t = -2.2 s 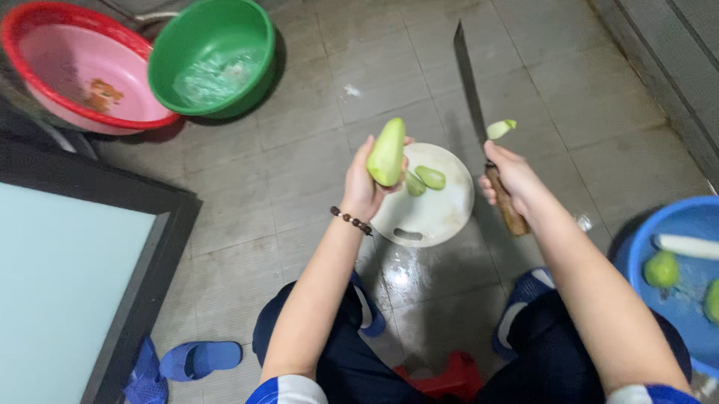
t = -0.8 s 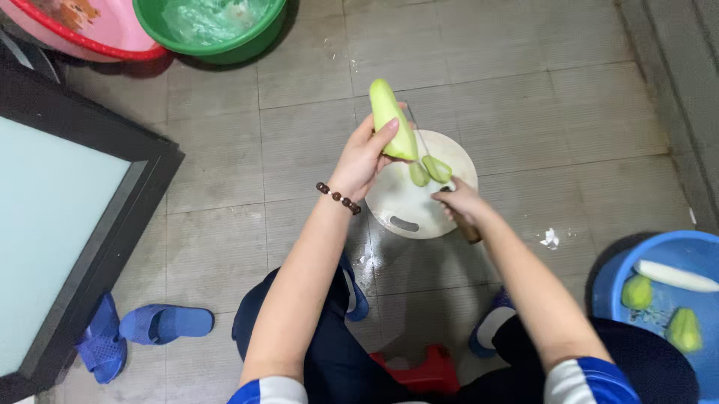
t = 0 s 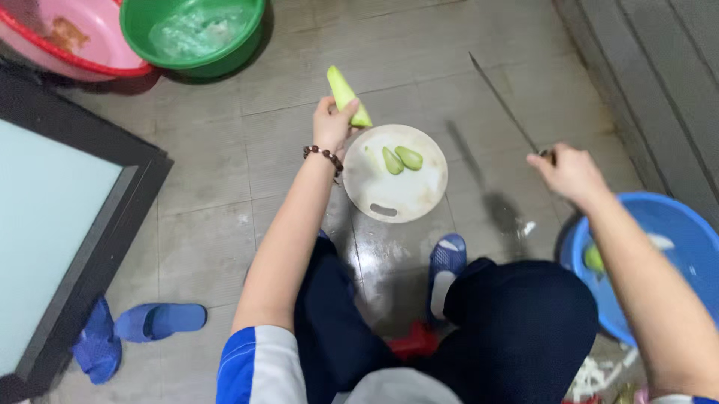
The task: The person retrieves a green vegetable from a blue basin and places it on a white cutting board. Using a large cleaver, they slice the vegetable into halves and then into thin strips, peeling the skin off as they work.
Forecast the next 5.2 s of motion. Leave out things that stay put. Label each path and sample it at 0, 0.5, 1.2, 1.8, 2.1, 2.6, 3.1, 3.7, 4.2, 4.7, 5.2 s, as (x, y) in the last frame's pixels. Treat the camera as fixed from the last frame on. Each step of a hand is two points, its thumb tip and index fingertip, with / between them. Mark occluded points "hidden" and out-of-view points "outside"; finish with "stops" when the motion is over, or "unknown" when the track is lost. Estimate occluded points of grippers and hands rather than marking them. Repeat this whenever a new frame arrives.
rusty cleaver with wooden handle: (520, 128) (388, 185) (381, 186) (373, 190) (371, 192) (371, 194) (376, 193) (376, 191) (374, 194) stops
peeled chayote wedge: (347, 98) (349, 175) (365, 191) (364, 195) (366, 194) (366, 193) (364, 196) (364, 197) (365, 195) (365, 192) (364, 188)
left hand: (354, 104)/(346, 103) (351, 177)/(348, 177) (364, 195)/(358, 193) (364, 198)/(359, 198) (363, 198)/(359, 199) (362, 199)/(359, 198) (362, 200)/(358, 201) (361, 200)/(358, 201) (362, 198)/(358, 199) (362, 195)/(359, 197) (362, 194)/(352, 189)
right hand: (527, 156)/(547, 159) (409, 207)/(418, 212) (396, 211)/(402, 213) (390, 214)/(396, 215) (389, 218)/(396, 216) (389, 220)/(397, 217) (393, 218)/(399, 216) (392, 216)/(399, 216) (392, 219)/(399, 218) (391, 222)/(399, 220) (389, 224)/(399, 223)

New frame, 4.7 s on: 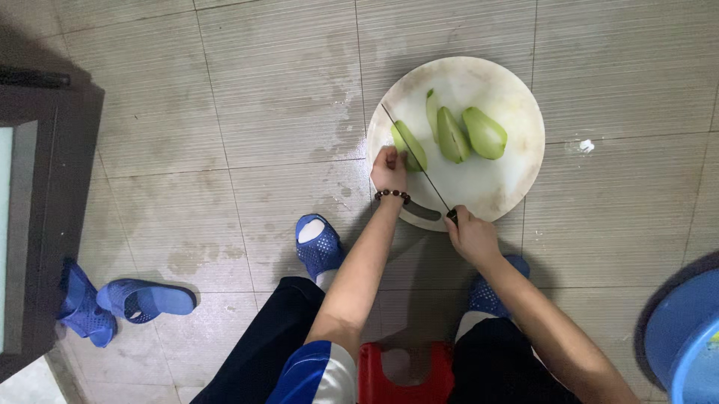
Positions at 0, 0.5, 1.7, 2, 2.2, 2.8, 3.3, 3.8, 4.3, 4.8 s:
rusty cleaver with wooden handle: (420, 166) (418, 166) (448, 153) (454, 151) (451, 152) (454, 152) (454, 153) (429, 167) (427, 170) (420, 161)
left hand: (404, 151)/(398, 154) (403, 156)/(389, 150) (404, 152)/(385, 134) (399, 147)/(386, 142) (392, 145)/(380, 142) (388, 155)/(383, 129) (399, 157)/(402, 133) (407, 159)/(397, 140) stops
right hand: (446, 218)/(457, 211) (442, 216)/(457, 210) (464, 211)/(469, 210) (469, 210)/(474, 209) (469, 211)/(473, 213) (470, 212)/(475, 212) (471, 213)/(476, 211) (455, 220)/(467, 214) (455, 223)/(467, 216) (451, 211)/(464, 204)

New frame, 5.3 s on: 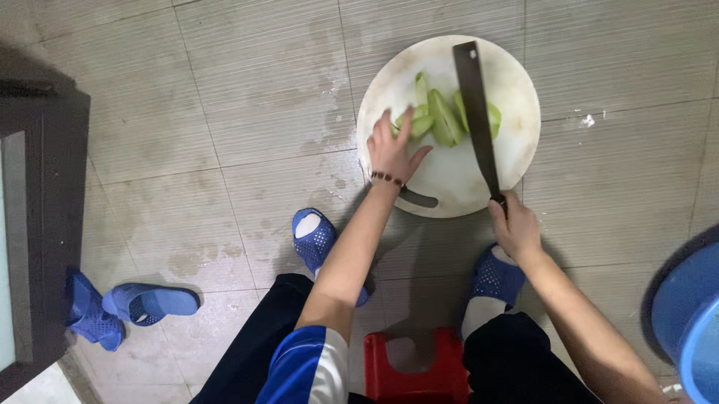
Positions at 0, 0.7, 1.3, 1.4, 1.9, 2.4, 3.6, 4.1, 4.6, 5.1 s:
rusty cleaver with wooden handle: (481, 132) (504, 138) (478, 145) (472, 144) (435, 140) (435, 140) (428, 138) (431, 138) (459, 135) (520, 145)
peeled chayote wedge: (416, 122) (405, 111) (412, 112) (413, 112) (410, 117) (408, 114) (409, 115) (399, 126) (392, 111) (393, 121)
left hand: (425, 147)/(409, 112) (412, 126)/(384, 103) (411, 137)/(410, 97) (414, 135)/(407, 102) (418, 137)/(407, 120) (417, 136)/(408, 119) (416, 129)/(401, 115) (378, 132)/(378, 123) (393, 143)/(387, 120) (447, 120)/(426, 120)
right hand: (492, 203)/(500, 192) (511, 208)/(516, 205) (491, 208)/(495, 201) (487, 209)/(490, 204) (455, 197)/(464, 194) (454, 199)/(462, 198) (441, 197)/(453, 198) (446, 188)/(451, 191) (476, 199)/(480, 197) (522, 207)/(526, 211)

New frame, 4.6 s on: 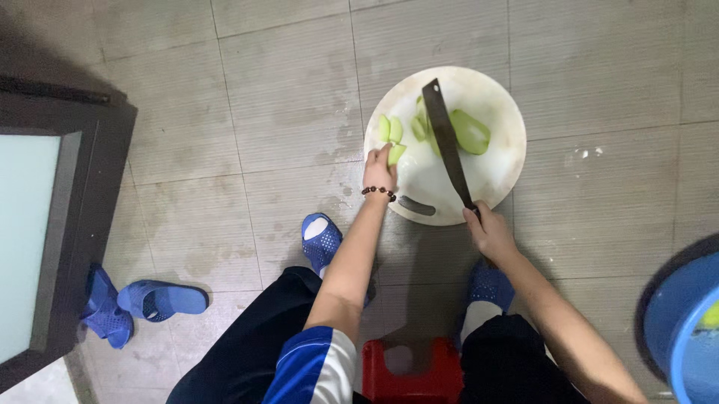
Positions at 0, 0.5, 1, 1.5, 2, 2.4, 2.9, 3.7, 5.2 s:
rusty cleaver with wooden handle: (449, 155) (503, 165) (521, 168) (521, 166) (534, 168) (540, 162) (528, 161) (450, 177) outside
peeled chayote wedge: (434, 137) (442, 141) (439, 139) (424, 177) (424, 177) (423, 169) (420, 159) (339, 174) (583, 266)
thin chayote strip: (420, 108) (420, 108) (420, 108) (426, 112) (461, 118) (487, 123) (482, 122) (482, 122) hidden
left hand: (393, 165)/(387, 145) (440, 148)/(422, 148) (451, 150)/(435, 153) (431, 127)/(413, 123) (418, 110)/(410, 104) (474, 109)/(482, 102) (430, 170)/(410, 159) (313, 153)/(343, 148) (568, 213)/(614, 212)
right hand: (465, 210)/(469, 211) (507, 219)/(511, 225) (523, 223)/(523, 231) (524, 221)/(524, 229) (534, 220)/(529, 232) (538, 216)/(532, 225) (523, 214)/(519, 223) (468, 226)/(482, 223) outside

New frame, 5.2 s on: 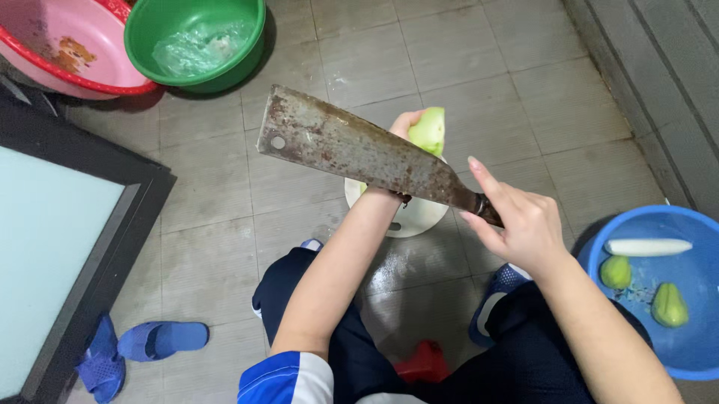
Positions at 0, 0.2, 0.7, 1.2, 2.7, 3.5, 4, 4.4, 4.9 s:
rusty cleaver with wooden handle: (388, 160) (388, 160) (379, 182) (369, 178) (373, 169) (376, 189) (384, 207) (382, 201) (381, 176)
peeled chayote wedge: (428, 131) (442, 134) (445, 136) (439, 129) (442, 132) (450, 139) (457, 145) (452, 142) (458, 138)
left hand: (418, 114)/(436, 118) (430, 121)/(451, 112) (435, 121)/(462, 98) (428, 123)/(447, 77) (428, 119)/(455, 85) (438, 124)/(473, 99) (442, 130)/(475, 107) (439, 130)/(466, 99) (444, 129)/(464, 89)
right hand: (463, 214)/(473, 161) (466, 216)/(481, 158) (460, 218)/(469, 164) (452, 219)/(456, 171) (448, 212)/(449, 165) (456, 219)/(455, 168) (452, 223)/(462, 158) (448, 220)/(462, 157) (448, 214)/(468, 153)

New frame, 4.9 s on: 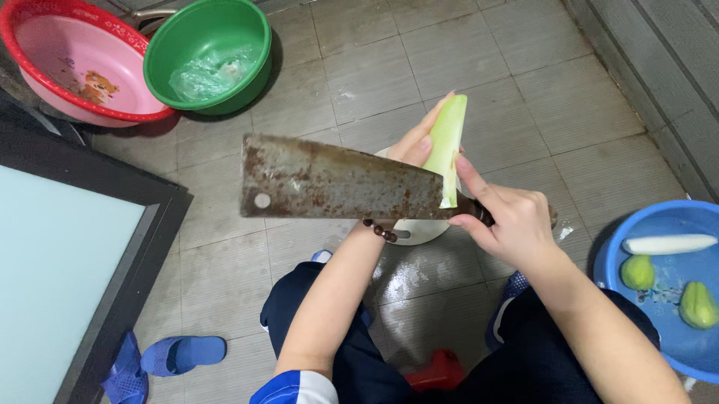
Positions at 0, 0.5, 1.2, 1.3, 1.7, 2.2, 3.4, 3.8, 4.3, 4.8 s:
rusty cleaver with wooden handle: (376, 187) (374, 170) (380, 196) (380, 193) (384, 155) (386, 146) (445, 142) (444, 160) (471, 127) (368, 175)
peeled chayote wedge: (446, 146) (445, 145) (447, 155) (447, 154) (450, 149) (447, 154) (357, 125) (353, 131) (373, 126) (418, 130)
small pale chayote sliver: hidden hidden hidden hidden (453, 188) (454, 182) (449, 141) (439, 111) (423, 65) (423, 65)
left hand: (432, 138)/(451, 99) (425, 139)/(441, 96) (430, 140)/(455, 110) (431, 142)/(454, 112) (445, 145)/(448, 107) (444, 153)/(449, 121) (337, 115)/(357, 100) (333, 119)/(354, 106) (354, 111)/(380, 98) (400, 119)/(425, 98)
right hand: (445, 221)/(458, 160) (440, 211)/(454, 155) (450, 223)/(457, 163) (450, 220)/(458, 163) (455, 203)/(465, 151) (458, 198)/(468, 144) (450, 152)/(445, 152) (447, 158)/(446, 178) (469, 131)/(473, 105) (448, 219)/(456, 154)

